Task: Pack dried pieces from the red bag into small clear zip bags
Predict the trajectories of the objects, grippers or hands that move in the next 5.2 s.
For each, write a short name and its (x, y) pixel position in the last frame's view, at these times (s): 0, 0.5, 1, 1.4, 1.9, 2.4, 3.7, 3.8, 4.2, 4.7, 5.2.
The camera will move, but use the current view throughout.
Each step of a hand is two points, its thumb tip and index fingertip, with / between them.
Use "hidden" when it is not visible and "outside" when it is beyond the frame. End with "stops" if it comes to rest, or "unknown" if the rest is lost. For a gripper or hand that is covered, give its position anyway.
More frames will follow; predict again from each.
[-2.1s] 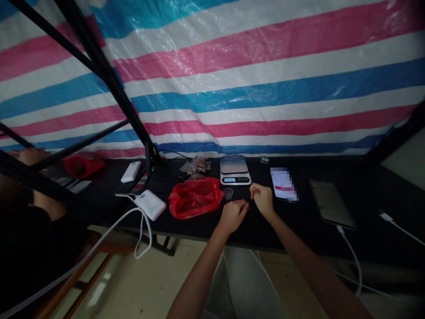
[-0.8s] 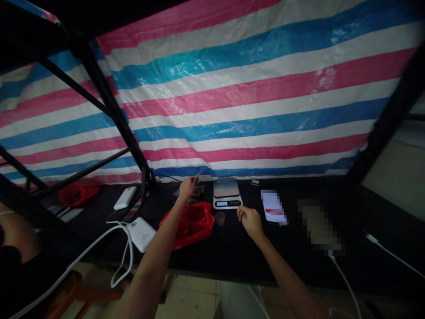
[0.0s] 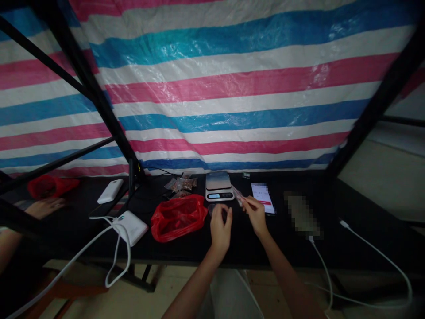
small clear zip bag: (239, 197) (233, 210) (234, 209) (236, 208) (237, 208) (237, 208) (237, 208) (237, 209) (231, 212) (194, 202) (173, 197)
left hand: (228, 207)/(228, 211) (228, 210)/(230, 216) (232, 213)/(232, 218) (233, 214)/(234, 220) (233, 215)/(236, 220) (235, 218)/(236, 223) (232, 218)/(233, 222) (233, 217)/(233, 216) (231, 214)/(234, 212) (184, 206)/(189, 203) (164, 207)/(169, 198)
right hand: (242, 200)/(237, 200) (239, 219)/(231, 215) (236, 220)/(233, 216) (237, 219)/(234, 218) (238, 218)/(236, 219) (239, 217)/(237, 220) (242, 216)/(238, 213) (243, 216)/(239, 213) (236, 216)/(234, 210) (203, 194)/(200, 196) (181, 197)/(181, 193)

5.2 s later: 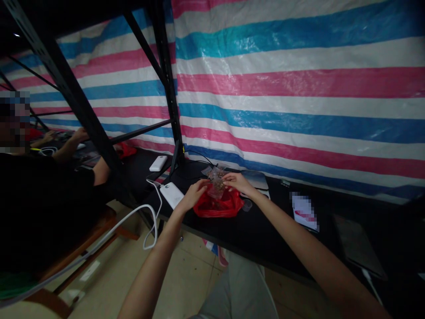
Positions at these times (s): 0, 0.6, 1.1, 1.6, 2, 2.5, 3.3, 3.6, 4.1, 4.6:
small clear zip bag: (216, 182) (217, 189) (214, 193) (213, 192) (216, 188) (218, 191) (225, 185) (225, 187) (229, 180) (268, 207)
left hand: (209, 187)/(212, 181) (218, 194)/(217, 190) (203, 189)/(210, 186) (207, 186)/(213, 184) (209, 183)/(212, 176) (212, 186)/(214, 179) (218, 193)/(217, 194) (221, 193)/(219, 197) (227, 190)/(225, 193) (258, 212)/(259, 217)
right hand: (223, 184)/(223, 180) (224, 192)/(220, 187) (223, 186)/(220, 186) (223, 185)/(220, 185) (225, 182)/(223, 182) (227, 186)/(226, 186) (230, 183)/(229, 175) (225, 178)/(224, 179) (239, 190)/(237, 189) (274, 215)/(273, 217)

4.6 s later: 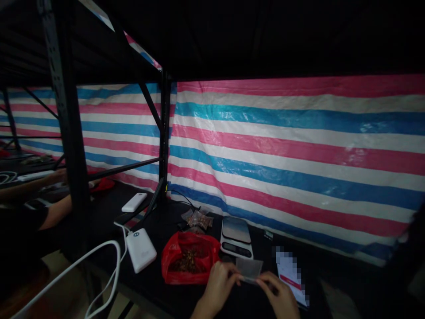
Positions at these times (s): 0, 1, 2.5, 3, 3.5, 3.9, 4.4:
small clear zip bag: (249, 269) (247, 310) (283, 277) (329, 271) stops
small clear zip bag: hidden hidden hidden hidden (198, 220) (205, 217) (236, 227)
left hand: (237, 276)/(240, 286) (237, 300)/(238, 303) (239, 289)/(230, 304) (229, 263)/(217, 292) (195, 222)/(190, 219) (202, 214)/(202, 213) (244, 230)/(245, 232)
right hand: (256, 281)/(255, 284) (248, 297)/(246, 306) (296, 280)/(293, 282) (346, 282)/(358, 291) (243, 222)/(245, 225) (231, 219)/(230, 224) unknown

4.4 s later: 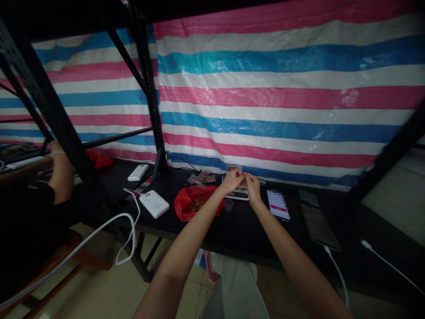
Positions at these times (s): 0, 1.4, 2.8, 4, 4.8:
small clear zip bag: (236, 175) (250, 190) (243, 192) (198, 191) (204, 189)
left hand: (243, 176)/(244, 177) (255, 198)/(256, 197) (234, 182)/(238, 179) (193, 187)/(194, 187) (199, 183)/(199, 179)

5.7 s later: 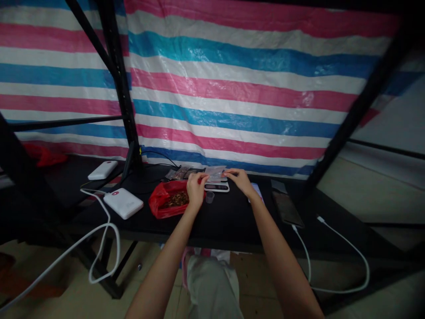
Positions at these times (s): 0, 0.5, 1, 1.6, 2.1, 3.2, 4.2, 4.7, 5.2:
small clear zip bag: (214, 175) (242, 182) (241, 184) (242, 188) (242, 189) (239, 194) (264, 177) (279, 184) (278, 185)
left hand: (207, 176)/(208, 176) (231, 183)/(231, 182) (228, 185)/(230, 183) (227, 184)/(228, 184) (229, 187)/(230, 187) (231, 189)/(233, 189) (233, 188)/(235, 181) (239, 193)/(240, 194) (238, 192)/(240, 193)
right hand: (224, 174)/(222, 175) (243, 181)/(241, 180) (244, 185)/(241, 185) (242, 185)/(240, 187) (239, 189)/(237, 188) (238, 189)/(236, 190) (266, 179)/(262, 183) (285, 183)/(289, 186) (284, 184)/(291, 189)

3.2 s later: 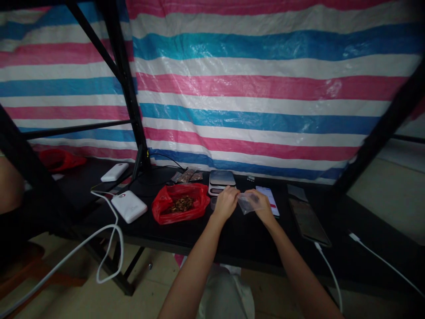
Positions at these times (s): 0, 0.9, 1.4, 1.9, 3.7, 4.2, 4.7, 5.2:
small clear zip bag: (247, 202) (277, 183) (298, 190) (296, 191) hidden (288, 188) stops
left hand: (238, 195)/(241, 195) (240, 195)/(243, 186) (247, 200)/(250, 201) (247, 199)/(249, 199) (247, 200)/(247, 200) (248, 201)/(247, 200) (180, 166)/(180, 165) (176, 177)/(174, 178)
right hand: (246, 196)/(244, 196) (281, 185)/(276, 189) (305, 189)/(310, 193) (304, 190)/(313, 196) unknown

